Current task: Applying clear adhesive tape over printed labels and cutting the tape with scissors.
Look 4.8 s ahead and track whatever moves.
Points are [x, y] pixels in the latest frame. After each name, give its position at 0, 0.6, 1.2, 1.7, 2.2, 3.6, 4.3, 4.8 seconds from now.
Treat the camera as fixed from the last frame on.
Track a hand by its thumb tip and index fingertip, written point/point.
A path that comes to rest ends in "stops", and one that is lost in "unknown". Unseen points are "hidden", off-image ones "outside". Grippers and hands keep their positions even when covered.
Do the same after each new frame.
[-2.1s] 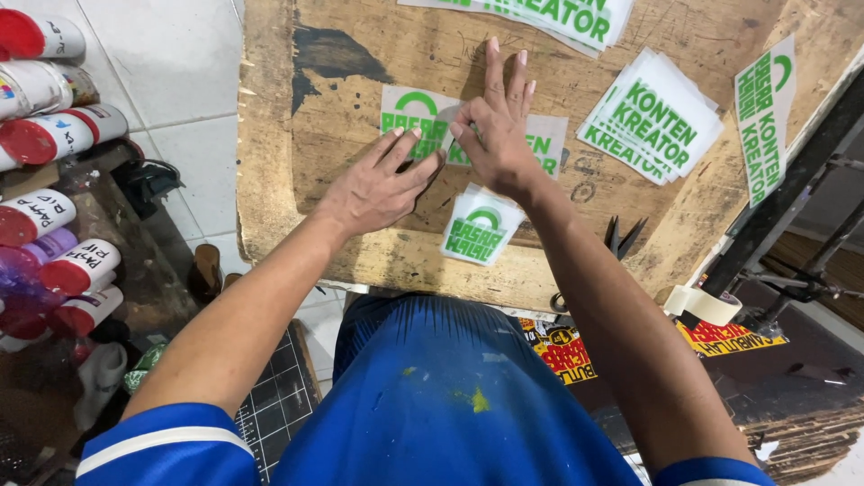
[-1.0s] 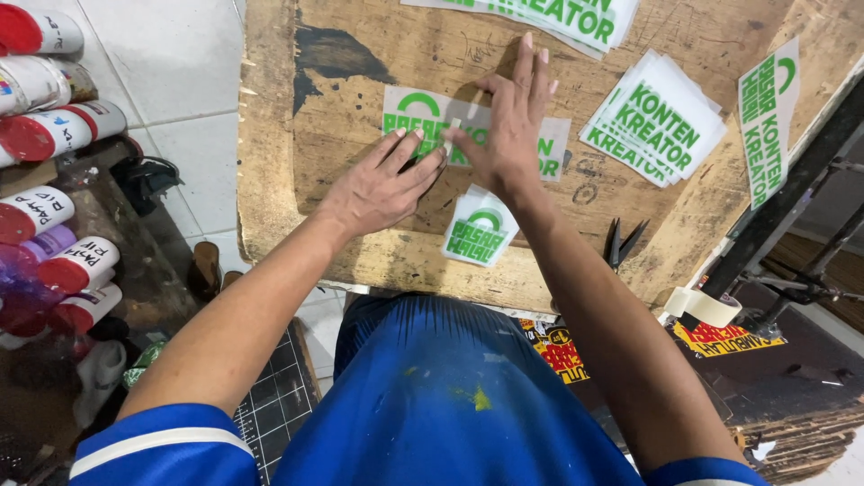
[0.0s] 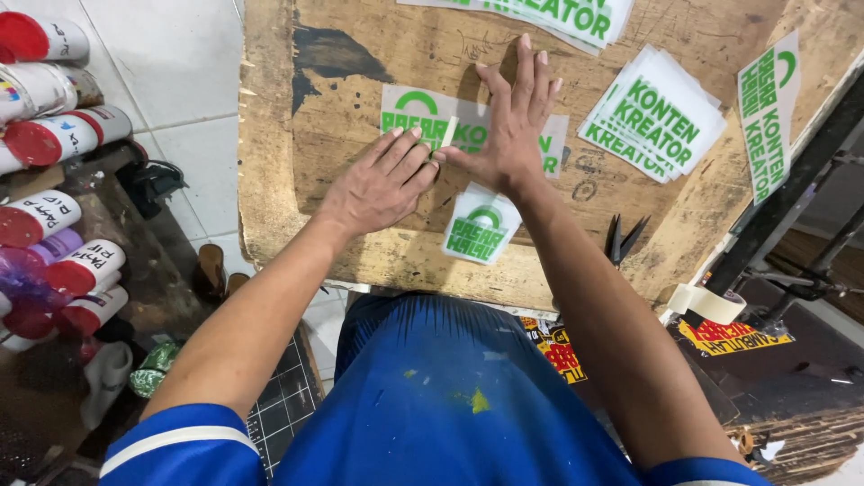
joined green Pasar Halal Konten Kreator label: [473, 132] [475, 134] [469, 135] [471, 139] [467, 77] outside stops
small green Pasar Halal logo label: [478, 228] [478, 228] [478, 228] [478, 228] [478, 228] [490, 230] [490, 233] [474, 211]
small strip of cream tape: [448, 135] [448, 138] [445, 140] [444, 141] [436, 84] outside stops
left hand: [421, 187]/[436, 162] [392, 156]/[380, 114] [427, 158]/[432, 115] [423, 141]/[387, 67] [354, 136]/[304, 79] [491, 238]/[492, 209] [485, 229]/[495, 216] [472, 224]/[469, 201]
right hand: [426, 154]/[484, 64] [495, 171]/[529, 107] [496, 173]/[523, 111] [498, 169]/[519, 115] [501, 94]/[524, 41] [673, 139]/[703, 117] [669, 146]/[691, 124] [676, 144]/[701, 127]

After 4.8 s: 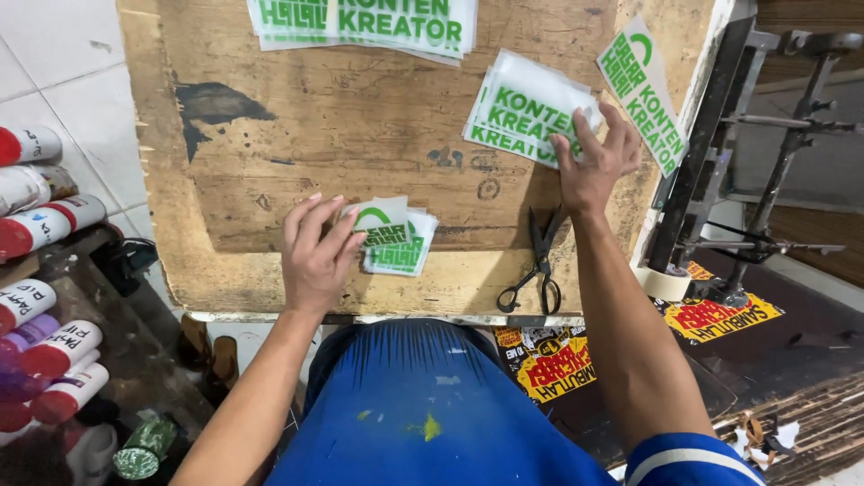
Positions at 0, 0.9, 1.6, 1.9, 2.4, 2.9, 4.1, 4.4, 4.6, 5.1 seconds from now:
small green Pasar Halal logo label: [374, 223] [320, 163] [311, 156] stops
green Konten Kreator text label: [539, 111] [427, 153] [413, 155] stops
left hand: [362, 233]/[357, 212] [340, 219]/[336, 181] [327, 216]/[324, 174] stops
right hand: [555, 131]/[576, 112] [412, 210]/[414, 165] [398, 214]/[401, 167] [397, 213]/[399, 167] [397, 213]/[400, 167] stops

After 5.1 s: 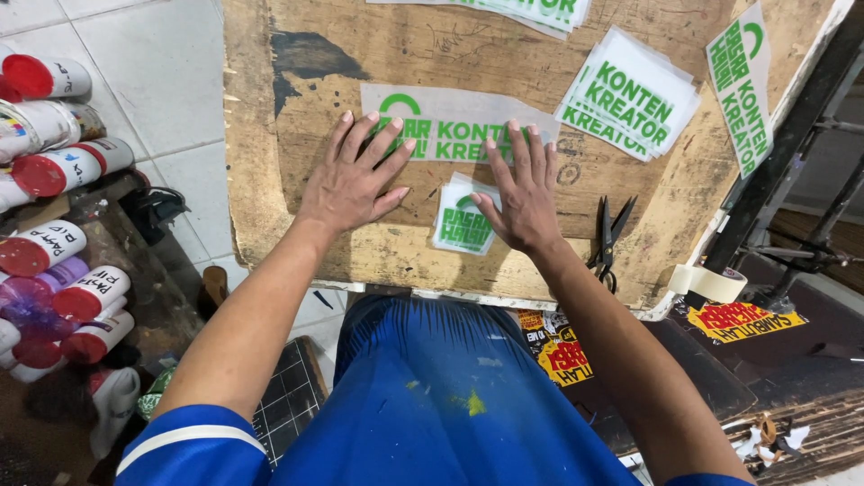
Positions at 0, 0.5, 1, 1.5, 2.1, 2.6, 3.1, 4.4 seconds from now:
black scissors: [606, 244] [606, 244] [606, 244] [604, 256] [645, 279] [668, 387] [669, 367] [682, 326]
left hand: [409, 185]/[414, 142] [410, 185]/[415, 142] [410, 184]/[413, 143] [446, 206]/[442, 169] [626, 269]/[625, 259] [707, 298]/[681, 295] [696, 299]/[681, 289] [684, 292]/[674, 286]
right hand: [471, 192]/[486, 140] [471, 194]/[487, 141] [476, 186]/[488, 141] [597, 262]/[608, 262] [610, 318]/[636, 291] [658, 426]/[665, 415] [663, 387]/[653, 395] [693, 344]/[667, 359]

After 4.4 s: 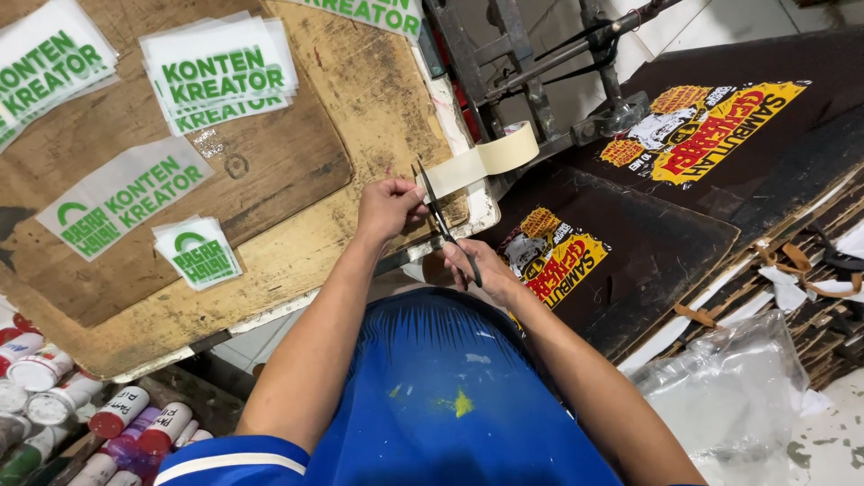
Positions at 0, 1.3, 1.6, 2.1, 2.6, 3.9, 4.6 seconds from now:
black scissors: [443, 227] [319, 208] stops
small strip of cream tape: [420, 186] [203, 278] [113, 292] hidden hidden hidden hidden
left hand: [422, 191]/[419, 191] [190, 290]/[205, 280] [92, 309]/[112, 300] [63, 266]/[48, 252] [69, 272]/[54, 247] [86, 269]/[61, 242] [97, 275]/[69, 234]
right hand: [442, 242]/[448, 269] [236, 268]/[229, 251] [129, 289]/[128, 280] [56, 250]/[57, 250] [84, 245]/[98, 231] [93, 241]/[107, 232] [50, 231]/[77, 220]

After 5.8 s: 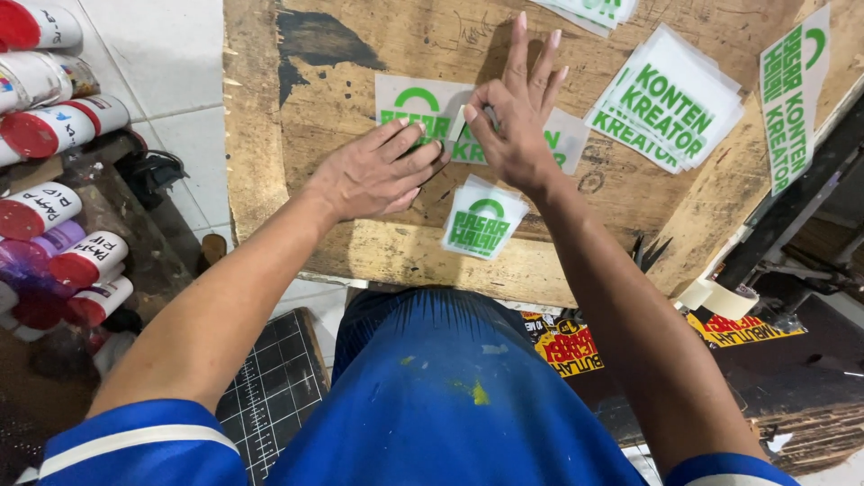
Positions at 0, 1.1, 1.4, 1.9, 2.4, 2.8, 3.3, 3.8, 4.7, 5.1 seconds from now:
small green Pasar Halal logo label: [414, 113] [413, 113] [414, 113] [414, 114] [412, 113] [412, 115] [414, 117] outside outside outside
green Konten Kreator text label: [518, 130] [518, 128] [518, 128] [517, 129] [517, 129] [518, 133] [506, 135] [521, 1] outside outside
small strip of cream tape: [458, 124] [453, 125] [454, 123] [451, 128] [451, 126] [450, 126] [451, 127] [452, 2] outside outside
left hand: [417, 196]/[434, 158] [417, 196]/[438, 159] [419, 193]/[444, 158] [417, 194]/[444, 157] [416, 193]/[443, 156] [428, 179]/[441, 160] [358, 162]/[340, 123] [333, 143]/[301, 100] [400, 191]/[384, 197] [491, 242]/[494, 211]
right hand: [468, 102]/[464, 111] [453, 120]/[463, 119] [445, 121]/[465, 114] [452, 103]/[487, 77] [461, 92]/[495, 78] [453, 89]/[491, 83] [493, 161]/[534, 100] [516, 40]/outside [712, 158]/[739, 131] [695, 133]/[718, 119]

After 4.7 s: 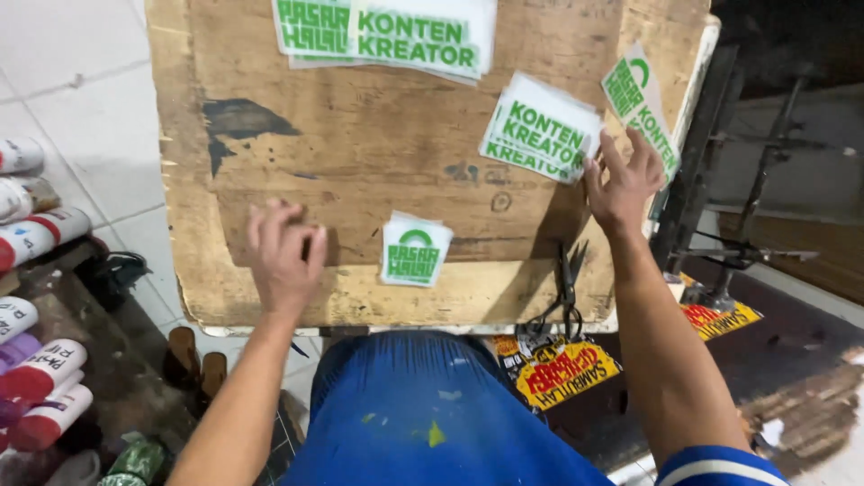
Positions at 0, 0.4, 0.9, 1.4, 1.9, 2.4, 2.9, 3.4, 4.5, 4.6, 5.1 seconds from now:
small green Pasar Halal logo label: [413, 252] [413, 251] [409, 250] [318, 153] [320, 163] stops
green Konten Kreator text label: [544, 128] [543, 124] [546, 165] [421, 162] [408, 181] [409, 169] [408, 168] [408, 165] [407, 166] [407, 166] hidden
left hand: [324, 230]/[312, 237] [415, 261]/[411, 233] [411, 262]/[409, 241] [317, 167]/[307, 145] [332, 229]/[327, 192] stops
right hand: [588, 161]/[601, 136] [572, 144]/[584, 130] [589, 189]/[594, 171] [469, 172]/[473, 150] [407, 240]/[404, 202] [412, 232]/[411, 187] [411, 227]/[409, 183] stops

